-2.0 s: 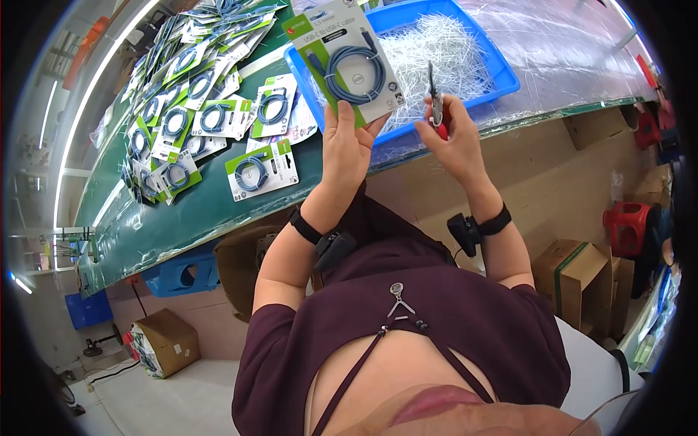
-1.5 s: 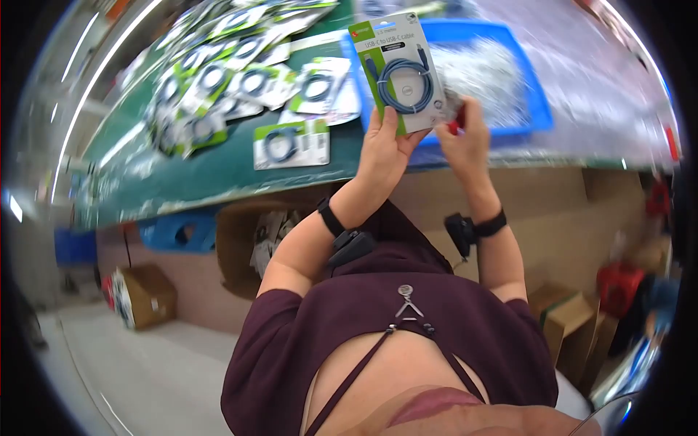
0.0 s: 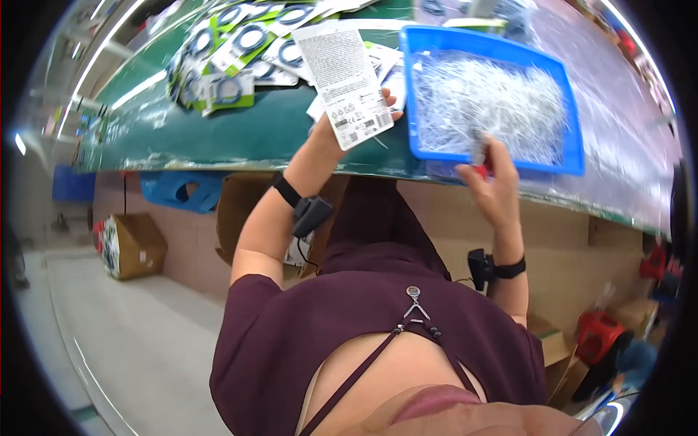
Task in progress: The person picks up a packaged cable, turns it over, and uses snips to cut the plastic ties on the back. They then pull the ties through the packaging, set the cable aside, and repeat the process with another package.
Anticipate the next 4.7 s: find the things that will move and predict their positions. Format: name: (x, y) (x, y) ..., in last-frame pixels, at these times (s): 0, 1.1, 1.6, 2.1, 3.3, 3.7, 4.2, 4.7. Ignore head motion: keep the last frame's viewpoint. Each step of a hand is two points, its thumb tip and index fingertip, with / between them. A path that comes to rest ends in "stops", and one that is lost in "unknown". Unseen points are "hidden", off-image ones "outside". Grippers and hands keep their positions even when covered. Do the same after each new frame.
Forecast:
red-handled snips: (480, 156) (498, 155) (499, 179) (496, 181) (496, 179) (505, 183) (499, 183) (532, 186)
blue cable on green-and-white card: (344, 85) (460, 107) (470, 107) (472, 107) (479, 105) (477, 104) (489, 111) (509, 112)
left hand: (357, 87)/(374, 75) (475, 108)/(486, 98) (489, 110)/(497, 99) (489, 110)/(497, 96) (495, 119)/(494, 92) (492, 112)/(494, 88) (503, 127)/(502, 94) (493, 120)/(491, 106)
right hand: (465, 164)/(483, 131) (489, 171)/(503, 153) (488, 195)/(506, 172) (483, 198)/(501, 174) (485, 192)/(501, 180) (490, 198)/(507, 177) (485, 200)/(499, 175) (515, 197)/(520, 184)

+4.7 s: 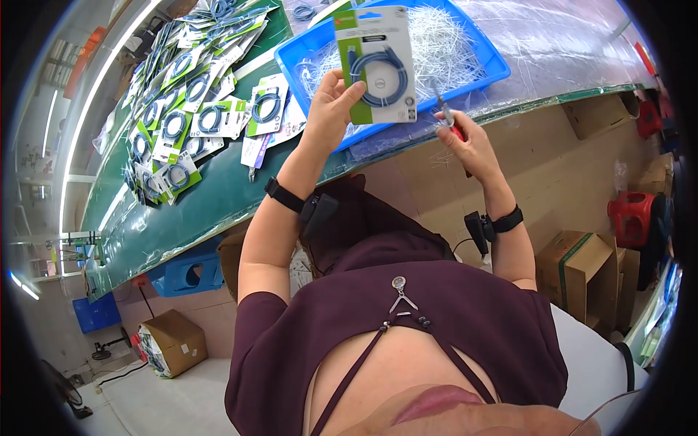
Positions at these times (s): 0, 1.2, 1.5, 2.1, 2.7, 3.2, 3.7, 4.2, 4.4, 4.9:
red-handled snips: (447, 114) (431, 99) (388, 105) (404, 45) (436, 56) (439, 56) (383, 101) (400, 92) (401, 95) (392, 97)
blue cable on green-and-white card: (376, 65) (360, 74) (342, 82) (185, 240) hidden hidden hidden hidden hidden hidden
blue cable on green-and-white card: (267, 105) (267, 105) (267, 105) (267, 105) (267, 105) (255, 100) (327, 79) (347, 76) (352, 77) (358, 76)
left hand: (363, 82)/(360, 72) (367, 100)/(360, 89) (356, 105)/(348, 94) (196, 255)/(188, 251) (243, 160)/(237, 150) (248, 114)/(249, 111) (299, 115)/(310, 94) (329, 108)/(337, 87) (336, 103)/(342, 85) (347, 105)/(353, 84)
right hand: (434, 135)/(438, 120) (420, 118)/(430, 92) (396, 115)/(395, 88) (394, 60)/(404, 39) (447, 50)/(417, 58) (450, 62)/(406, 55) (383, 127)/(397, 86) (398, 113)/(415, 85) (400, 113)/(416, 90) (388, 121)/(402, 90)

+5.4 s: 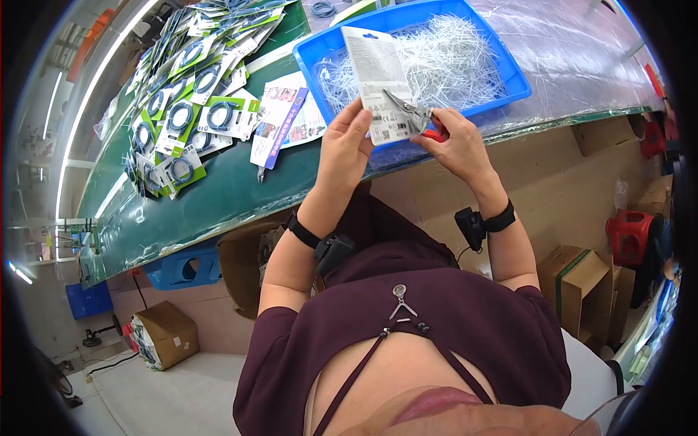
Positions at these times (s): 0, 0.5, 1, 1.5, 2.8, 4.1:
red-handled snips: (420, 118) (425, 127) (424, 135) (398, 122) (424, 131) (393, 102)
blue cable on green-and-white card: (381, 85) (381, 83) (383, 109) (364, 104) (339, 76) (248, 105)
left hand: (365, 112)/(373, 94) (361, 109)/(372, 92) (366, 110)/(382, 92) (375, 98)/(372, 78) (366, 117)/(343, 97) (262, 128)/(248, 115)
right hand: (418, 141)/(433, 112) (423, 152)/(438, 118) (417, 161)/(428, 123) (394, 143)/(412, 97) (427, 150)/(441, 114) (377, 111)/(384, 96)

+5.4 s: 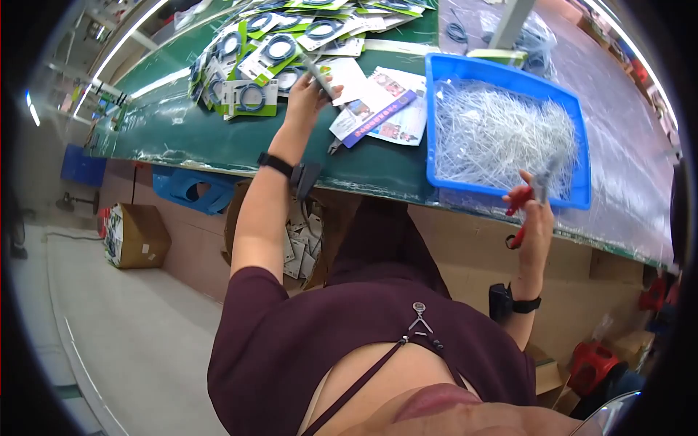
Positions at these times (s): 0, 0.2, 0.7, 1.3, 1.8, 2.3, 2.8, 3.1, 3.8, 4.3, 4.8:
red-handled snips: (539, 191) (483, 185) (492, 184) (501, 190) (500, 194) (507, 182) (503, 196) (499, 208) (538, 211) (529, 193) (549, 208)
blue cable on green-and-white card: (318, 78) (381, 127) (454, 158) (471, 166) (481, 171) (491, 179) (486, 175) (487, 170) (503, 170) (508, 170) (536, 166)
left hand: (321, 76)/(319, 74) (379, 98)/(399, 91) (460, 134)/(470, 115) (480, 147)/(488, 127) (488, 157)/(492, 139) (495, 168)/(501, 146) (492, 160)/(495, 137) (492, 154)/(496, 131) (487, 147)/(490, 135) (496, 167)/(492, 137) (503, 181)/(509, 155)
right hand: (532, 198)/(525, 172) (469, 201)/(493, 167) (480, 204)/(507, 178) (489, 210)/(515, 185) (491, 212)/(513, 192) (492, 202)/(516, 179) (488, 213)/(510, 192) (485, 226)/(511, 200) (517, 221)/(530, 202) (516, 210)/(548, 191) (531, 227)/(564, 208)

